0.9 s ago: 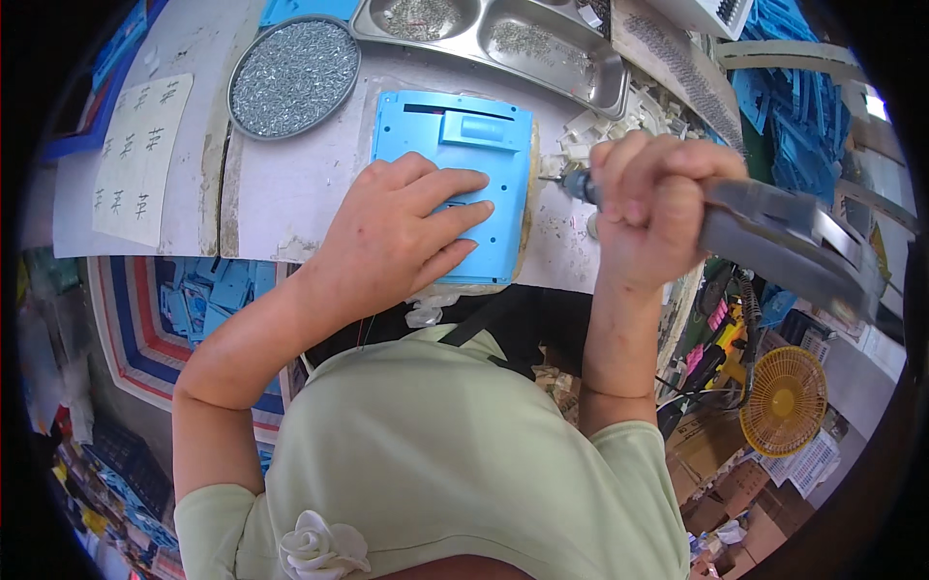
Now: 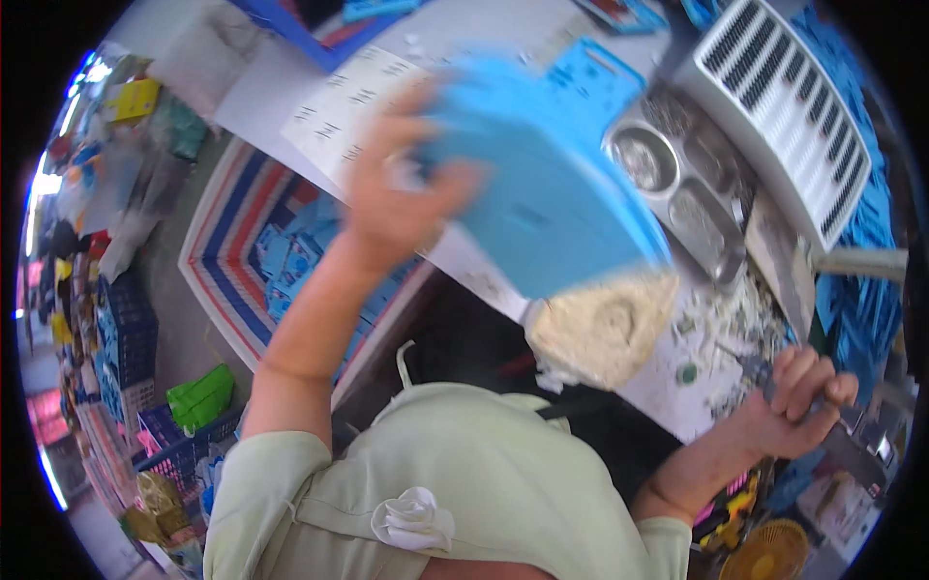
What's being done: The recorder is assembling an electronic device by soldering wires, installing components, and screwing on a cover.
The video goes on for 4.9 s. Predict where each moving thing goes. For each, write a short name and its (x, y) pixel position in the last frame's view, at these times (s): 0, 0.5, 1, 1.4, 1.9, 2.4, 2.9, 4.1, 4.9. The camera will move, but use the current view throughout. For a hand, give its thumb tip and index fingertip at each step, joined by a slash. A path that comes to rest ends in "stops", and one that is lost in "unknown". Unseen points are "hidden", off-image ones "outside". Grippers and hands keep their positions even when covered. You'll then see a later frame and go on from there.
gray electric screwdriver: (820, 420) (828, 344) (838, 359) (820, 146) stops
open blue device with circuit board: hidden outside outside outside (642, 299) (621, 302) (619, 301) (621, 296) (616, 293)
left hand: (461, 172)/(447, 147) (313, 274)/(293, 275) outside outside (542, 346)/(546, 337) (538, 354)/(543, 339) (577, 396)/(597, 383) (518, 353)/(529, 342) (517, 350)/(526, 339)
right hand: (832, 415)/(832, 383) (819, 323)/(816, 311) (825, 343)/(819, 328) (831, 325)/(868, 326) (675, 308)/(668, 263) (638, 332)/(653, 298) (599, 425)/(603, 416) (795, 241)/(797, 236) (883, 207)/(883, 207)

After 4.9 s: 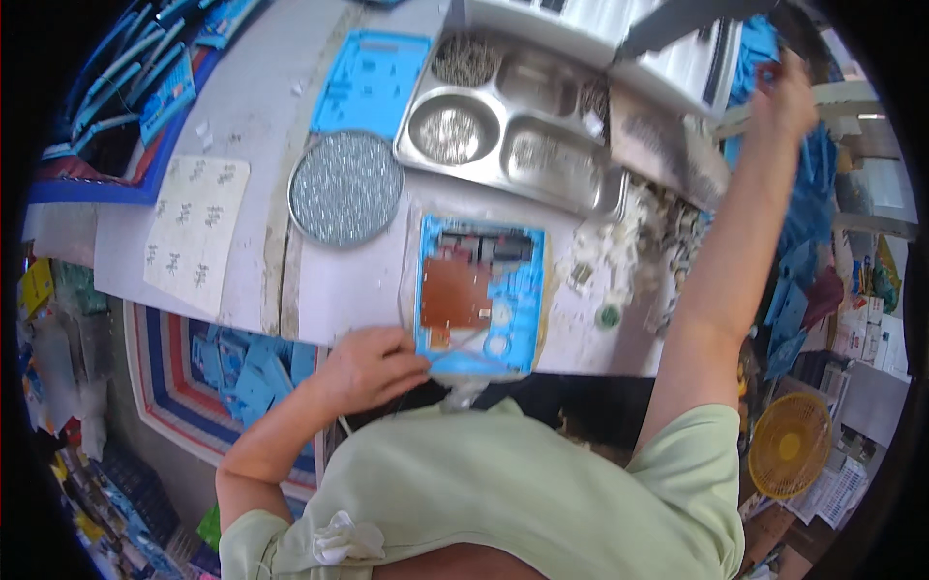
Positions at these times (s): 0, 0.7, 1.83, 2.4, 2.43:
small round black speaker: (769, 72) (504, 350) stops
small white plastic part: hidden hidden (655, 322) (546, 336) (542, 342)
left hand: (421, 378)/(423, 366) (418, 374)/(422, 360) (580, 159)/(589, 151) (488, 319)/(503, 317) (478, 324)/(495, 322)
right hand: (789, 63)/(789, 62) (504, 355)/(507, 342) (638, 319)/(652, 319) (546, 354)/(552, 329) (545, 362)/(550, 337)

